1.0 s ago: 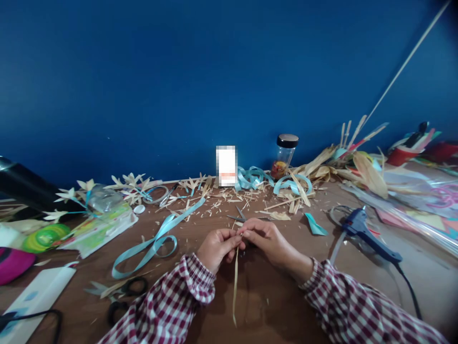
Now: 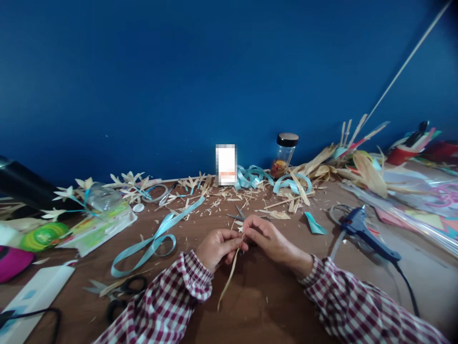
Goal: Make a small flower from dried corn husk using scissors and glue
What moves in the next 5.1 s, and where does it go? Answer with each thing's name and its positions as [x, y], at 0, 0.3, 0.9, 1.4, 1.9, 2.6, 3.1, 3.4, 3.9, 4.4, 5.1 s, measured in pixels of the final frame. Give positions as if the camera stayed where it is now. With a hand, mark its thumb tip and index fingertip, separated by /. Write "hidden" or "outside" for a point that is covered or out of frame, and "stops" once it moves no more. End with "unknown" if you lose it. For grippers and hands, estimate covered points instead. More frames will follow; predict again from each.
thin corn husk strip: [233, 265] [233, 263] [236, 261] [236, 258] [241, 255] [235, 252] [240, 252] [236, 252] [234, 251] [233, 250] [221, 238]
left hand: [246, 239]/[248, 244] [245, 236]/[245, 239] [246, 236]/[246, 240] [244, 233]/[245, 240] [249, 240]/[250, 238] [243, 233]/[243, 240] [247, 236]/[246, 242] [245, 233]/[245, 239] [243, 234]/[242, 239] [242, 230]/[240, 237] [225, 219]/[225, 223]
right hand: [245, 229]/[246, 233] [246, 226]/[242, 229] [245, 226]/[246, 233] [244, 229]/[241, 233] [246, 225]/[248, 235] [244, 230]/[242, 233] [244, 229]/[245, 236] [244, 228]/[245, 235] [244, 231]/[244, 233] [247, 225]/[245, 226] [265, 225]/[261, 224]

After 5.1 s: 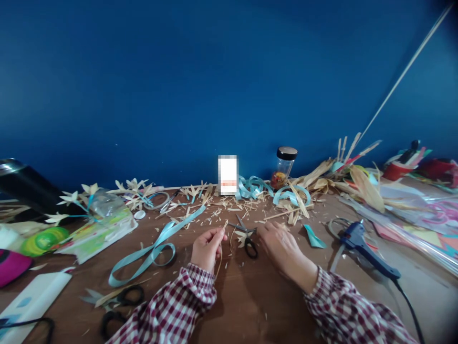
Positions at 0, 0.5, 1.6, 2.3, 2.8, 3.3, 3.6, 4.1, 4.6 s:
thin corn husk strip: [221, 248] [225, 250] [233, 252] [232, 249] [232, 247] [228, 252] [226, 254] [225, 253] [220, 249]
small black-handled scissors: [248, 237] [248, 237] [248, 237] [248, 237] [249, 233] [250, 234] [252, 229] [252, 226] [244, 238]
left hand: [225, 229]/[225, 233] [230, 233]/[230, 236] [238, 239]/[231, 239] unknown
right hand: [265, 236]/[261, 236] [261, 234]/[258, 234] [263, 234]/[260, 233] [253, 244]/[262, 228] [256, 249]/[262, 238] [257, 242]/[261, 241] [258, 232]/[261, 236] [258, 234]/[251, 222] [252, 250]/[247, 240]

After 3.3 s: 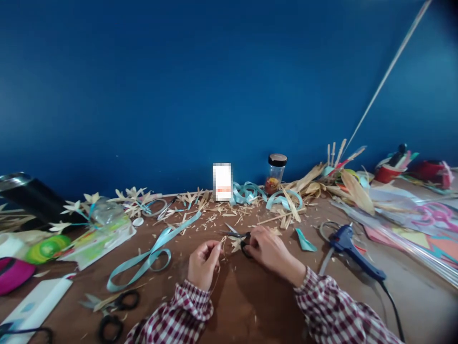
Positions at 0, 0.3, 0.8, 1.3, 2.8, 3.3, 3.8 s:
thin corn husk strip: [220, 257] [219, 258] [218, 257] [212, 254] [220, 265] stops
small black-handled scissors: [243, 239] [245, 233] [244, 231] [236, 242] [231, 254] [233, 253] [259, 231]
left hand: [222, 244]/[221, 246] [220, 244]/[220, 247] [217, 242]/[218, 245] [210, 236]/[209, 242] [217, 244]/[218, 252] [218, 244]/[218, 249] [221, 245]/[222, 247]
right hand: [249, 246]/[253, 246] [250, 237]/[253, 240] [249, 239]/[243, 227] [243, 255]/[238, 244] [246, 264]/[238, 262] [246, 260]/[238, 258] [267, 236]/[262, 225]

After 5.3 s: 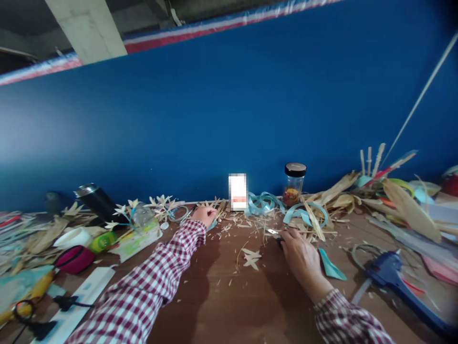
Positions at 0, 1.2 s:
tiny corn husk bud piece: [230, 282] [247, 252]
left hand: [217, 212]/[218, 213] [251, 254]/[247, 245]
right hand: [286, 240]/[280, 236] [255, 254]/[247, 250]

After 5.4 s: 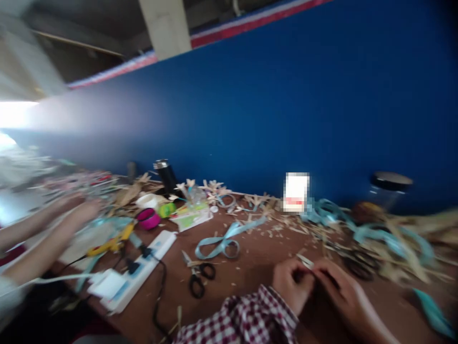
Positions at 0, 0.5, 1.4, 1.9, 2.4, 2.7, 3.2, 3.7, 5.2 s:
tiny corn husk bud piece: hidden hidden hidden hidden hidden hidden [278, 251] [308, 270] [309, 276]

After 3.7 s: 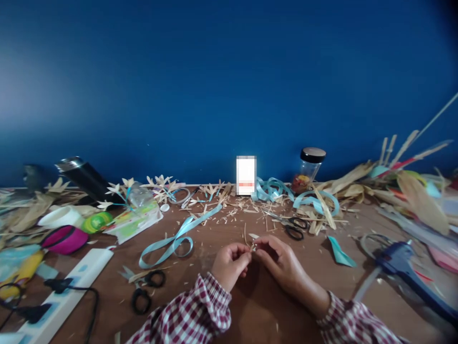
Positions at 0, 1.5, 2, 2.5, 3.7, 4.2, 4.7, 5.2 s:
tiny corn husk bud piece: [253, 248] [254, 253] [254, 251] [252, 249] [243, 243] [228, 241] [239, 240] [254, 237]
left hand: [251, 253]/[251, 256] [256, 257]/[253, 257] [258, 257]/[252, 254] [256, 254]/[252, 257] [243, 247]/[242, 248] [229, 241]/[231, 238] [240, 242]/[242, 238] [255, 239]/[258, 239]

